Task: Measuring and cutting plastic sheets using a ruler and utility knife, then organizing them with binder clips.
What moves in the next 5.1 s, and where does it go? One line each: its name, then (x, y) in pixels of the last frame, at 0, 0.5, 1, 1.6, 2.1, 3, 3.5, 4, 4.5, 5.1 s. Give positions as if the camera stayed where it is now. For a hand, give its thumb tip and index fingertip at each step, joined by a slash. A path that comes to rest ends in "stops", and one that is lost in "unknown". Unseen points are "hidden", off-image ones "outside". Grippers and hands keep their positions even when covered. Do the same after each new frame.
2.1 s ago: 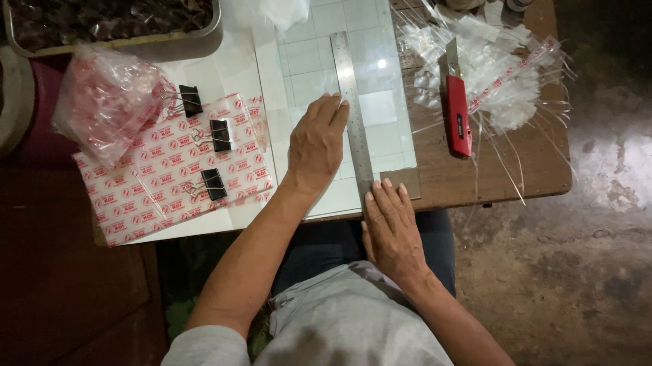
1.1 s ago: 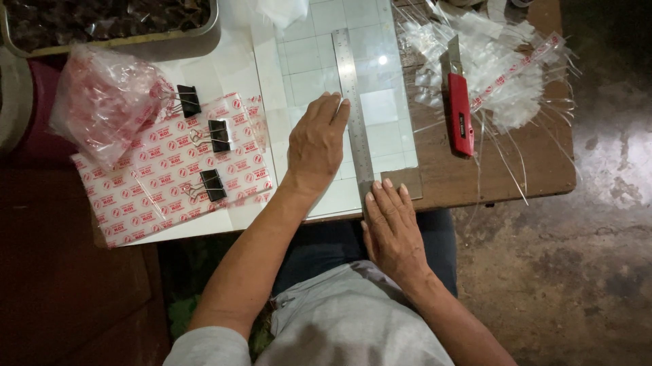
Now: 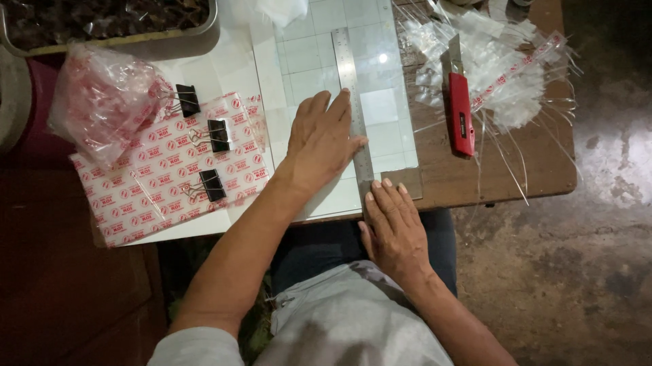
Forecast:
red utility knife: (459, 102) (459, 102) (458, 95) (377, 123) (369, 129) (367, 149) (373, 163) (442, 100) (452, 115) (452, 115)
small clear plastic square: hidden hidden hidden hidden hidden (379, 108) (379, 108) (379, 108) (374, 103) (402, 105)
right hand: (358, 218)/(365, 193) (379, 188)/(395, 170) (453, 121)/(479, 100) (389, 167)/(391, 122) (381, 175)/(383, 131) (387, 202)/(383, 157) (393, 217)/(393, 167) (446, 147)/(449, 104) (381, 112)/(372, 87) (397, 108)/(401, 105)

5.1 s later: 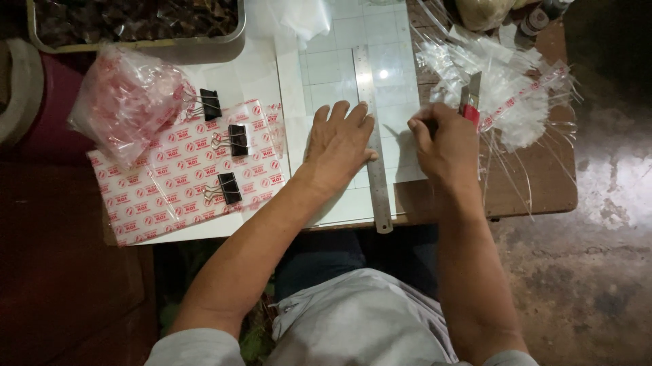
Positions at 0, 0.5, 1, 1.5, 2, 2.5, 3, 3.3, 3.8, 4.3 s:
steel ruler: (372, 137) (373, 139) (373, 139) (374, 138) (409, 128) (413, 131) (407, 133) (397, 136) (382, 140) (375, 146)
black binder clip with clear plastic strips: (238, 140) (238, 140) (238, 140) (239, 143) (240, 145) (256, 150) (286, 184) (283, 148) (274, 140) (270, 139)
small clear plastic square: (418, 120) (397, 135) (312, 31) hidden hidden hidden hidden hidden hidden hidden
left hand: (373, 156)/(371, 120) (395, 134)/(391, 132) (303, 31)/(310, 29) (274, 42)/(266, 31) (257, 171)/(251, 127) (260, 171)/(259, 130) (291, 195)/(291, 166) (292, 167)/(288, 128) (282, 159)/(280, 113) (271, 162)/(270, 109)
right hand: (413, 122)/(416, 120) (395, 136)/(398, 138) (364, 228)/(381, 183) (377, 222)/(384, 196) (450, 213)/(446, 181) (453, 215)/(446, 184) (441, 219)/(439, 188) (415, 223)/(419, 195) (392, 228)/(393, 210) (379, 233)/(382, 215)

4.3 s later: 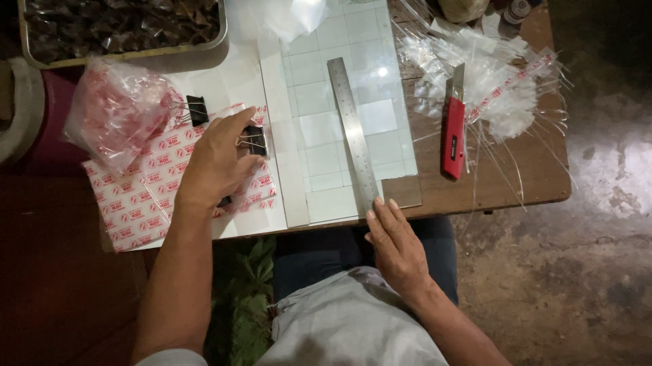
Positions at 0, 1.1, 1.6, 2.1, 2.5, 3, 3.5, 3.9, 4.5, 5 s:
left hand: (258, 163)/(253, 111) (263, 166)/(252, 113) (326, 145)/(325, 125) (337, 133)/(345, 119) stops

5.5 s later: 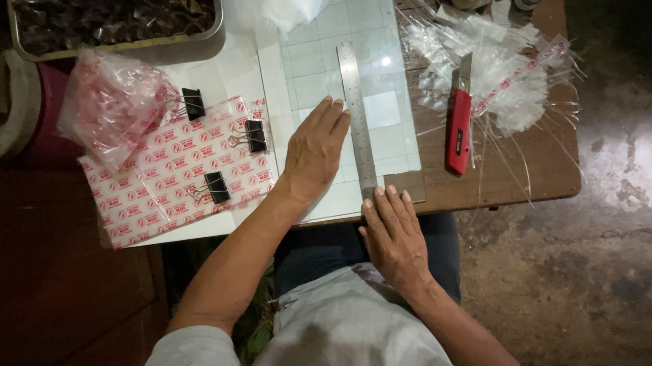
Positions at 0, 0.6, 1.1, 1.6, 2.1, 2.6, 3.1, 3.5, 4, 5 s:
red utility knife: (461, 118) (461, 118) (461, 118) (458, 112) (394, 127) (372, 129) (370, 139) (377, 163) (461, 122) (466, 120)
small clear plastic square: hidden hidden hidden hidden hidden hidden (382, 120) (382, 120) (382, 120) (314, 0)
left hand: (340, 125)/(348, 115) (345, 127)/(346, 117) (363, 146)/(353, 119) (369, 144)/(355, 113) (364, 149)/(354, 120) (364, 147)/(354, 118) (367, 148)/(355, 118) (365, 143)/(357, 117) (363, 140)/(355, 121) (312, 32)/outside
right hand: (359, 222)/(364, 199) (359, 222)/(364, 199) (349, 229)/(363, 201) (436, 135)/(478, 105) (397, 162)/(400, 118) (382, 171)/(382, 127) (381, 181)/(378, 141) (387, 211)/(384, 171) (461, 150)/(472, 126) (466, 136)/(490, 118)

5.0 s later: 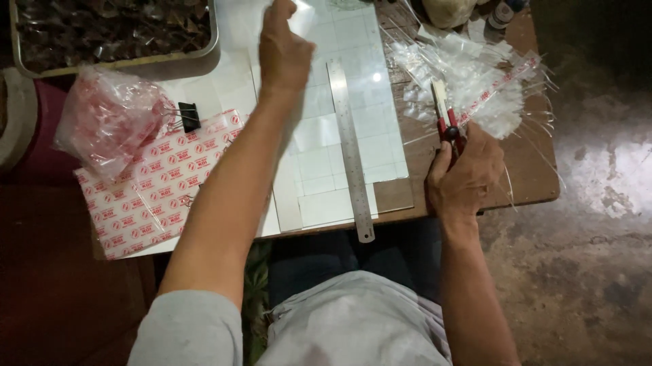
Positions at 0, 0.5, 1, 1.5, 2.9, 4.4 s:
black binder clip with clear plastic strips: (250, 147) (250, 147) (250, 146) (256, 154) (282, 146) (279, 148)
left hand: (302, 48)/(297, 14) (268, 29)/outside (251, 172)/(241, 130) (255, 170)/(250, 142) (281, 167)/(272, 115) (279, 168)/(271, 118)
right hand: (448, 142)/(470, 124) (451, 146)/(467, 131) (351, 254)/(356, 205) (388, 217)/(378, 199) (371, 233)/(363, 218) (371, 234)/(361, 218)

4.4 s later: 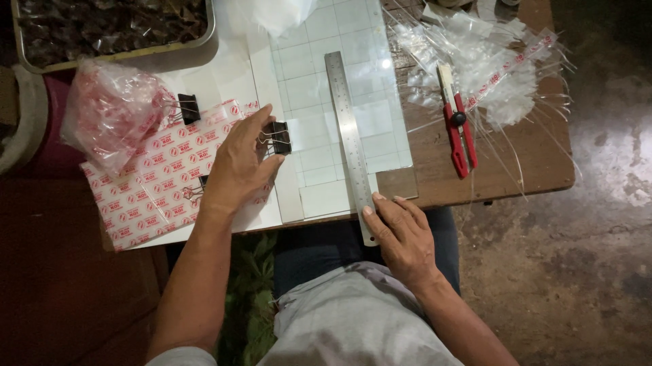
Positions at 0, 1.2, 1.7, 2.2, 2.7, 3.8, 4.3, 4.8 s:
left hand: (279, 159)/(269, 108) (279, 161)/(267, 107) (316, 145)/(311, 121) (288, 171)/(270, 108) (279, 159)/(270, 109) (295, 169)/(263, 104) (337, 134)/(341, 119) (338, 132)/(344, 120)

